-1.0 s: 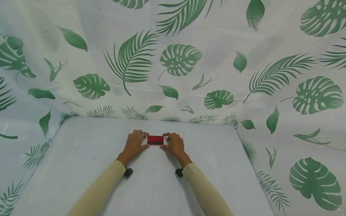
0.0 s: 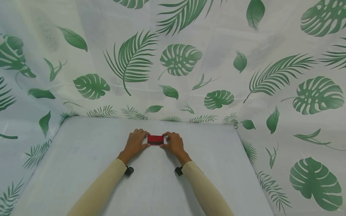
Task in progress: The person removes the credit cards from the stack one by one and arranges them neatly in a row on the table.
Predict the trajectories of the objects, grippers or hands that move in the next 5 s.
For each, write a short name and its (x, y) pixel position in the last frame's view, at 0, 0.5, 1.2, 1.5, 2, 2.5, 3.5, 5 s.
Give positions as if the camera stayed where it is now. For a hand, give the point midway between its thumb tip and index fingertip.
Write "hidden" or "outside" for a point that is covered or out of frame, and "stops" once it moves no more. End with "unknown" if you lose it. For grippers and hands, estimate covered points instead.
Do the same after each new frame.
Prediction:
red credit card: (156, 140) (156, 139) (152, 141) (150, 142) (145, 144) (142, 146) (133, 149) (121, 153)
left hand: (156, 140) (156, 139) (152, 141) (149, 142) (144, 144) (141, 146) (131, 148) (119, 153)
right hand: (167, 140) (168, 140) (164, 142) (162, 143) (158, 145) (155, 146) (146, 149) (134, 153)

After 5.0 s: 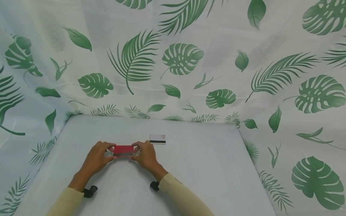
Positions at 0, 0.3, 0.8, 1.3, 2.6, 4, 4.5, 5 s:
red credit card: (124, 151) (122, 152) (118, 154) (115, 156) (109, 159) (109, 160) (112, 162) (112, 162)
left hand: (122, 151) (120, 151) (116, 154) (113, 155) (107, 159) (108, 158) (115, 153) (121, 150)
right hand: (137, 151) (135, 152) (132, 154) (129, 156) (123, 160) (129, 156) (135, 154) (140, 152)

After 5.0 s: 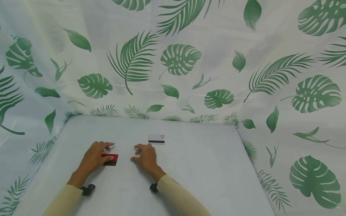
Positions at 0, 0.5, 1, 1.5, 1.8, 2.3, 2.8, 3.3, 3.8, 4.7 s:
left hand: (119, 150) (126, 147) (132, 145) (137, 143) (140, 143) (145, 141) (151, 140) (153, 139) (154, 140) (156, 139)
right hand: (139, 152) (144, 150) (148, 149) (153, 147) (156, 146) (160, 145) (164, 143) (168, 141) stops

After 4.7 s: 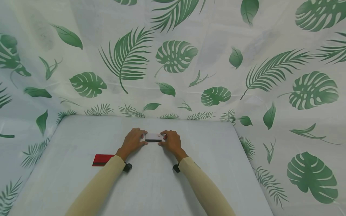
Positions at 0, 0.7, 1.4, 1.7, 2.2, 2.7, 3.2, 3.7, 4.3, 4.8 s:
white credit card with black stripe: (154, 138) (153, 137) (151, 138) (150, 138) (149, 139) (148, 140) (146, 142) (143, 143) (141, 144) (140, 145)
left hand: (153, 138) (153, 137) (151, 138) (150, 138) (149, 139) (147, 140) (145, 142) (143, 143) (140, 145) (139, 146)
right hand: (166, 138) (165, 137) (163, 137) (163, 138) (162, 139) (160, 140) (159, 142) (156, 144) (154, 145) (153, 146)

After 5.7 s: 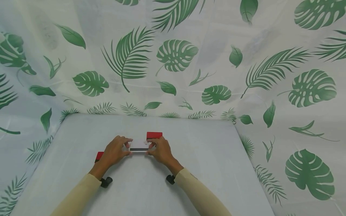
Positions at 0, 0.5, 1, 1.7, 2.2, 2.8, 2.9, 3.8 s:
white credit card with black stripe: (139, 146) (138, 148) (137, 150) (135, 152) (133, 153) (129, 155) stops
left hand: (138, 146) (137, 148) (136, 151) (133, 152) (131, 154) (128, 155) (127, 155) (125, 157)
right hand: (152, 146) (151, 148) (151, 150) (148, 151) (146, 154) (143, 155) stops

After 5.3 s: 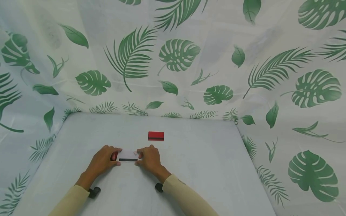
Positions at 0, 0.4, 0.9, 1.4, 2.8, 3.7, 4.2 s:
left hand: (127, 156) (129, 156) (131, 152) (133, 150) (141, 143) (145, 141) (146, 141)
right hand: (143, 157) (143, 156) (145, 154) (148, 152) (155, 146) (159, 144) (161, 142)

